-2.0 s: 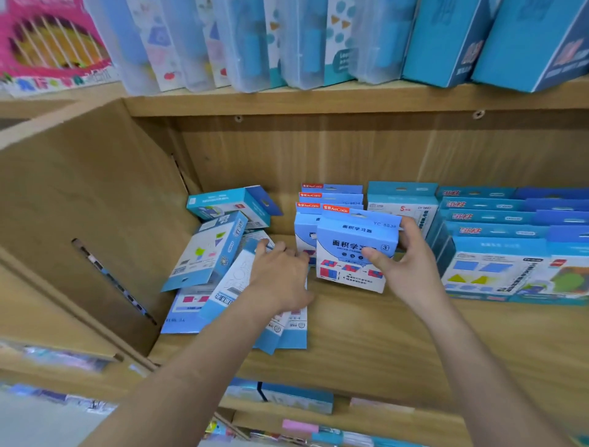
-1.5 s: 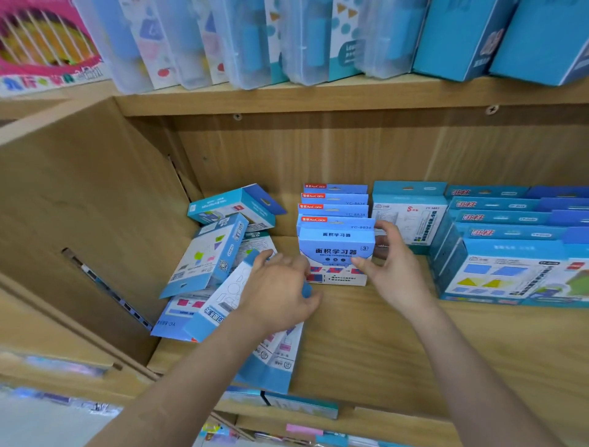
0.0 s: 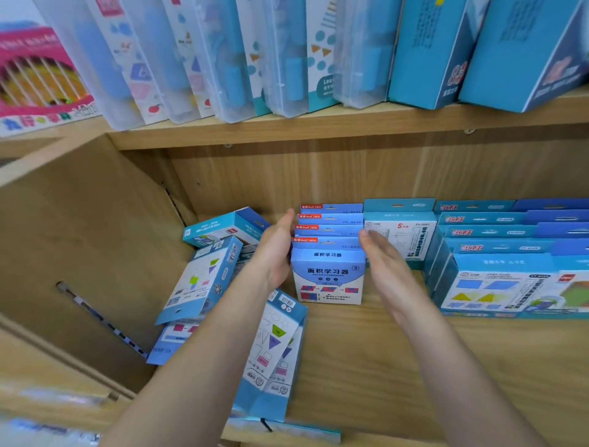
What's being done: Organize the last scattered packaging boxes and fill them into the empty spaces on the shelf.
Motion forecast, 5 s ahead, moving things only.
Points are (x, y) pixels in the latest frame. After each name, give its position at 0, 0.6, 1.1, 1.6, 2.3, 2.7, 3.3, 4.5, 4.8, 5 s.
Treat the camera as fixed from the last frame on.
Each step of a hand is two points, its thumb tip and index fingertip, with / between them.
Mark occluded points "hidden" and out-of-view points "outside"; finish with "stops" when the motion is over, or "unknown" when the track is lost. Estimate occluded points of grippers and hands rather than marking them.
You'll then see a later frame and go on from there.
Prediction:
light blue geometric shapes box: (201, 279) (210, 276) (210, 267) (173, 241) (254, 268) (311, 288) (497, 373) (573, 384) outside outside
light blue geometric shapes box: (274, 336) (248, 338) (250, 334) (248, 336) (250, 345) stops
left hand: (296, 212)/(305, 223) (195, 323)/(205, 284) (173, 293)/(182, 268) (68, 252)/(93, 261) (219, 312)/(215, 281) (281, 313)/(267, 274) (470, 336)/(446, 319) (579, 353)/(557, 330) outside outside
right hand: (360, 228)/(367, 224) (268, 349)/(266, 297) (237, 389)/(255, 355) (238, 375)/(245, 313) (291, 334)/(308, 279) (371, 322)/(387, 256) outside/(573, 394) outside outside outside

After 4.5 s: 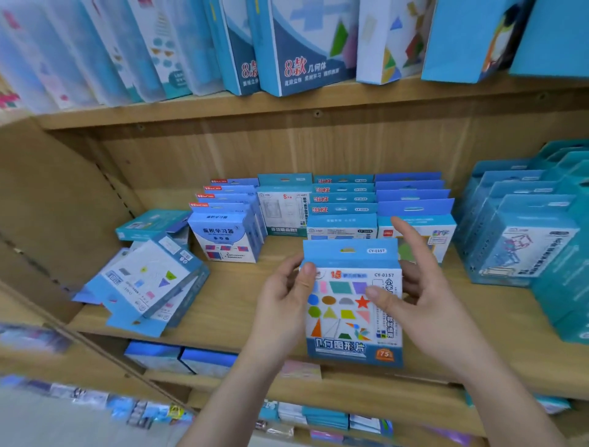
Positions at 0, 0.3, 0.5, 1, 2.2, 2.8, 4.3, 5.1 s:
light blue geometric shapes box: (353, 304) (408, 290) (425, 293) (343, 235) (164, 164) (130, 164) (205, 240) (166, 236)
light blue geometric shapes box: (145, 279) (145, 279) (145, 279) (145, 279) (145, 279) (145, 279) (126, 295) (187, 305)
teal Deli box with purple hang tab: (155, 224) (155, 224) (155, 224) (155, 224) (142, 219) (154, 221) (231, 293) (231, 293)
left hand: (314, 266)/(321, 257) (373, 295)/(365, 269) (380, 293)/(380, 270) (198, 215)/(209, 206) (181, 222)/(185, 239) (156, 236)/(167, 214) (131, 244)/(140, 228) (185, 307)/(206, 267)
right hand: (367, 292)/(391, 219) (435, 267)/(440, 238) (453, 272)/(469, 239) (373, 223)/(393, 200) (175, 184)/(188, 165) (147, 181)/(145, 160) (223, 249)/(206, 220) (178, 239)/(177, 212)

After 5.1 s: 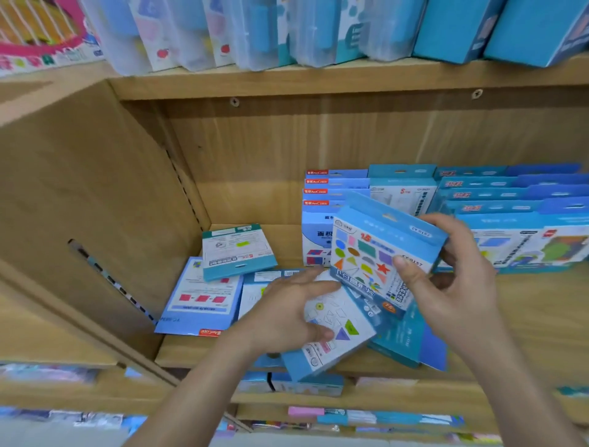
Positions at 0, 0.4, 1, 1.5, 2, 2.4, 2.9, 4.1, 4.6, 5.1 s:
light blue geometric shapes box: (382, 253) (313, 169) (255, 190) (270, 202) (276, 199) (279, 199) (279, 200) (277, 169) stops
light blue geometric shapes box: (329, 327) (325, 313) (325, 313) (325, 313) (325, 313) (325, 313) (325, 313) (358, 302) (332, 281) (300, 259)
teal-and-white ruler set box: (237, 252) (237, 243) (208, 275) (215, 285) stops
left hand: (334, 331)/(341, 279) (241, 268)/(254, 237) (197, 322)/(231, 296) (237, 223)/(238, 182) (262, 202)/(259, 174) (270, 205)/(260, 176) (268, 204)/(258, 171) (328, 359)/(335, 287) (291, 305)/(335, 283) (295, 284)/(282, 252)
right hand: (396, 257)/(416, 223) (331, 163)/(359, 129) (262, 178)/(263, 155) (284, 186)/(288, 173) (323, 183)/(319, 175) (328, 186)/(324, 180) (376, 204)/(371, 182) (403, 342)/(413, 257) (365, 278)/(389, 241) (371, 273)/(401, 251)

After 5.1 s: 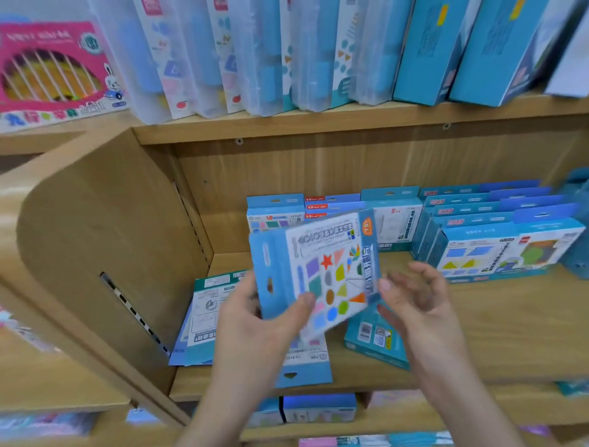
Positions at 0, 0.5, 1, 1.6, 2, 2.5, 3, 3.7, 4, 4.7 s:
blue-and-white area learning kit box: (318, 218) (318, 218) (318, 218) (342, 248) (343, 250) (342, 254) (347, 259) stops
light blue geometric shapes box: (318, 275) (268, 218) (277, 234) (276, 238) (278, 233) stops
teal-and-white ruler set box: (216, 309) (216, 309) (216, 309) (216, 309) (216, 309) (216, 309) (232, 309) (218, 301) (244, 309) (274, 305)
left hand: (317, 296)/(302, 268) (259, 219)/(259, 196) (273, 228)/(261, 197) (276, 236)/(245, 206) (327, 255)/(313, 232) (320, 254)/(319, 231) (248, 368)/(244, 321) (163, 309)/(182, 306) (185, 309)/(205, 314) (261, 323)/(240, 291)
right hand: (381, 282)/(402, 263) (345, 238)/(344, 209) (351, 244)/(352, 204) (350, 247)/(358, 212) (361, 243)/(369, 217) (360, 244)/(363, 221) (301, 338)/(294, 277) (280, 339)/(285, 270) (286, 313)/(288, 246) (322, 311)/(332, 280)

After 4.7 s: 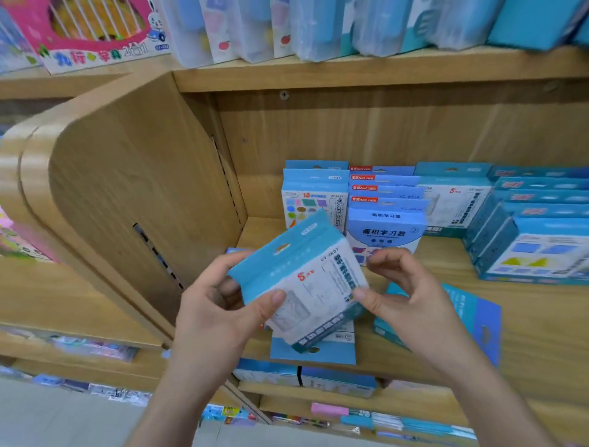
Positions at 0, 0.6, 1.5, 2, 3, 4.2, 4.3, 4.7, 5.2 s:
teal-and-white ruler set box: (302, 281) (562, 237) (555, 170) (553, 173) (467, 231) (462, 216) (462, 214) (457, 209) (461, 210)
left hand: (286, 298)/(268, 261) (501, 191)/(490, 154) (391, 233)/(405, 190) (384, 229)/(398, 193) (391, 234)/(398, 194) (380, 239)/(385, 180) (381, 237)/(388, 176) (379, 236)/(389, 175) (410, 246)/(419, 191)
right hand: (354, 294)/(369, 261) (587, 216)/outside (547, 174)/(570, 135) (550, 169)/(564, 129) (481, 215)/(479, 187) (483, 200)/(478, 185) (484, 200)/(479, 185) (471, 195)/(468, 173) outside

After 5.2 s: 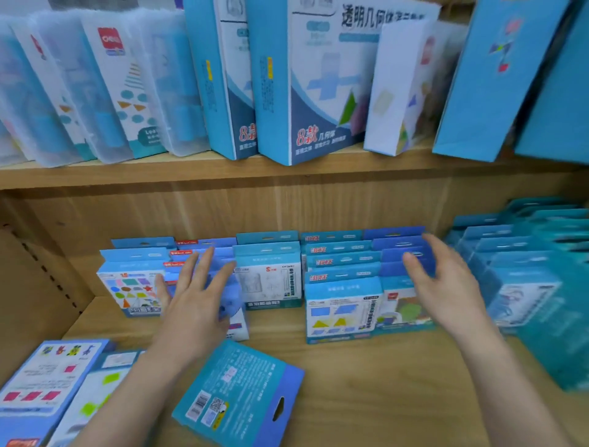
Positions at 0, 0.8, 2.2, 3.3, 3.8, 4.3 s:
teal Deli box with purple hang tab: (239, 396) (239, 396) (239, 396) (252, 387) (262, 377) (356, 353)
left hand: (226, 318)/(230, 262) (323, 312)/(319, 250) (187, 321)/(190, 268) (199, 360)/(216, 368) (198, 359)/(208, 352) (331, 369)/(329, 344)
right hand: (405, 254)/(424, 234) (416, 254)/(425, 246) (278, 380)/(273, 330) (258, 347)/(260, 305) (274, 361)/(274, 323) (385, 335)/(382, 306)

